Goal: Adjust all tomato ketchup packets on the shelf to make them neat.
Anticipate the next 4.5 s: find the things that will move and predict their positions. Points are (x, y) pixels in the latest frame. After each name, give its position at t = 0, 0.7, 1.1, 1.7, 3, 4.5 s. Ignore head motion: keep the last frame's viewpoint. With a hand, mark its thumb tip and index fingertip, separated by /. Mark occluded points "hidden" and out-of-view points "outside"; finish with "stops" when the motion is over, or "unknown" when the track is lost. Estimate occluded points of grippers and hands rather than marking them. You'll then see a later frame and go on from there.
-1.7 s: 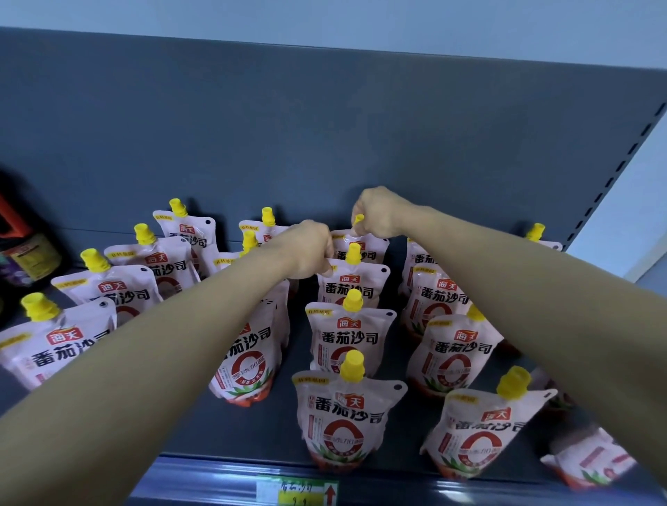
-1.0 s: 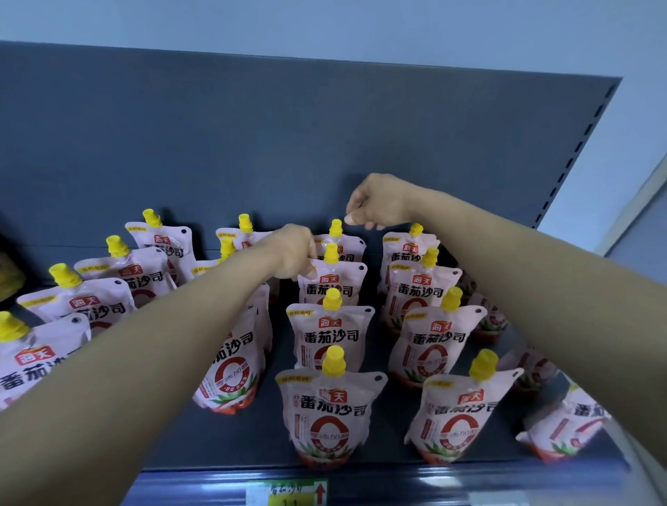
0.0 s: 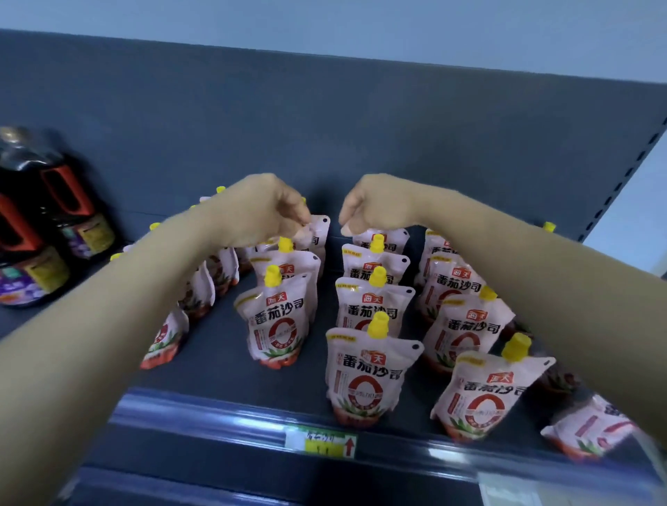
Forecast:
pink ketchup pouch with yellow cap: (277, 321) (269, 336) (255, 356) stops
pink ketchup pouch with yellow cap: (289, 267) (279, 276) (271, 280) (271, 284) (267, 288) (273, 294)
pink ketchup pouch with yellow cap: (313, 232) (313, 232) (313, 232) (313, 232) (313, 232) (298, 222)
left hand: (303, 233)/(311, 228) (254, 309)/(239, 309) (242, 330)/(217, 325) (216, 322)/(238, 326) (259, 275)/(230, 271) (264, 241)/(258, 243)
right hand: (349, 228)/(342, 226) (293, 261)/(306, 254) (291, 260)/(301, 257) (285, 264)/(296, 264) (290, 243)/(296, 236) (297, 216)/(303, 215)

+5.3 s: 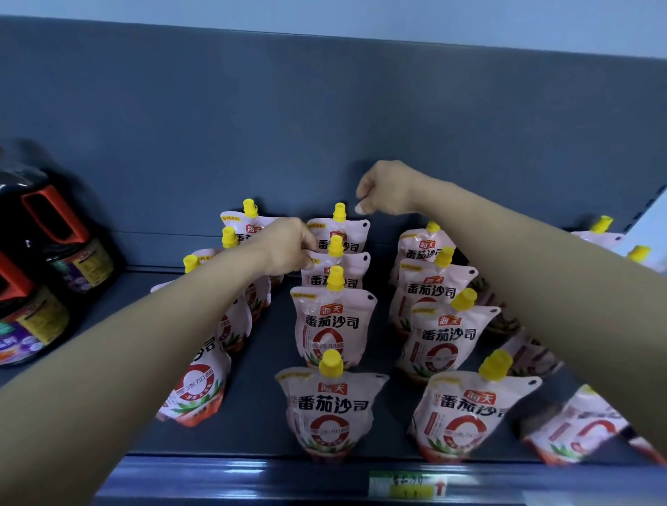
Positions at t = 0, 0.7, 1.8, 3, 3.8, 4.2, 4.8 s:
pink ketchup pouch with yellow cap: (195, 376) (195, 376) (185, 366) (195, 400) (188, 404) stops
pink ketchup pouch with yellow cap: (231, 323) (231, 323) (231, 323) (178, 323) (191, 319) (199, 316) (197, 321)
pink ketchup pouch with yellow cap: (254, 292) (254, 292) (230, 292) (196, 270) (216, 264) (213, 260) (199, 263)
pink ketchup pouch with yellow cap: (336, 267) (315, 276) stops
left hand: (311, 264)/(315, 264) (307, 395)/(312, 377) (164, 354)/(153, 347) (161, 384)/(176, 375) (181, 306)/(174, 309) (184, 301)/(176, 306) (172, 259)/(170, 276)
right hand: (358, 207)/(370, 202) (325, 295)/(321, 285) (233, 271)/(219, 253) (217, 294)/(222, 286) (222, 252)/(244, 246) (214, 248)/(231, 239) (244, 191)/(253, 193)

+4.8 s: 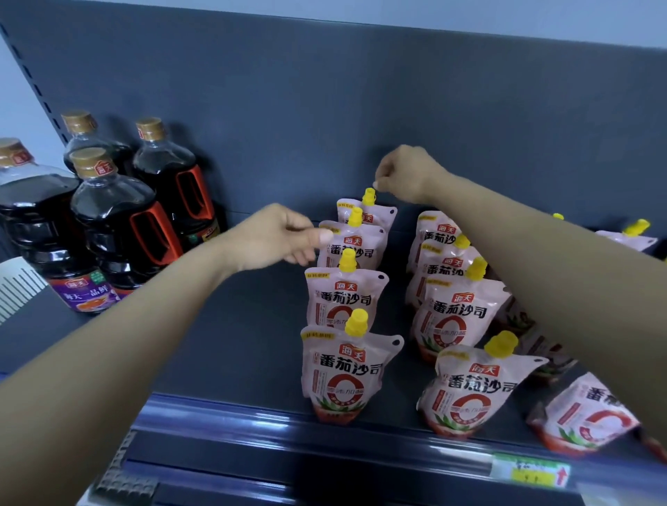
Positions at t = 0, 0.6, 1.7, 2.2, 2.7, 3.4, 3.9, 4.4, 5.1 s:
pink ketchup pouch with yellow cap: (370, 216) (357, 212) stops
pink ketchup pouch with yellow cap: (474, 391) (474, 391) (474, 391) (474, 391) (474, 391) (474, 391) (474, 391) (475, 396) (502, 422)
left hand: (331, 239)/(323, 254) (329, 232)/(328, 239) (317, 361)/(325, 335) (330, 346)/(329, 346) (325, 277)/(324, 269) (344, 264)/(332, 265) (329, 343)/(335, 344) (321, 346)/(312, 349) (459, 360)/(464, 290)
right hand: (375, 181)/(378, 183) (354, 197)/(370, 200) (363, 282)/(362, 277) (355, 283)/(369, 282) (370, 232)/(368, 212) (391, 217)/(388, 217) (445, 251)/(448, 246) (471, 367)/(460, 353) (595, 324)/(575, 306)

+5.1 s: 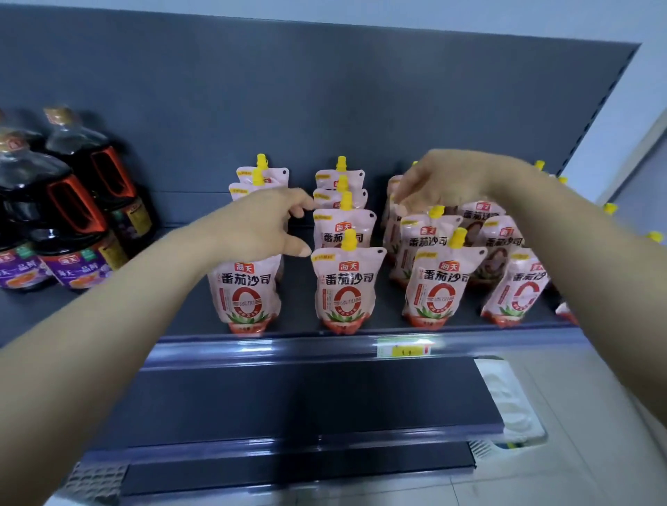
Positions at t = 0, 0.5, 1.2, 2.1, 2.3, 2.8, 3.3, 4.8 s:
pink ketchup pouch with yellow cap: (425, 240) (425, 240) (425, 240) (425, 240) (425, 240) (425, 240) (427, 238) (455, 231)
pink ketchup pouch with yellow cap: (409, 212) (409, 212) (409, 212) (409, 212) (409, 212) (409, 212) (415, 211) (451, 204)
left hand: (310, 246)/(315, 203) (336, 255)/(337, 255) (352, 247)/(360, 227) (467, 123)/(478, 105) (457, 134)/(470, 119) (421, 199)/(425, 190) (417, 222)/(408, 225) (435, 254)/(434, 263)
right hand: (395, 210)/(392, 206) (440, 260)/(434, 254) (454, 230)/(442, 227) (563, 145)/(553, 131) (522, 161)/(512, 150) (457, 190)/(458, 194) (436, 196)/(453, 184) (544, 250)/(527, 250)

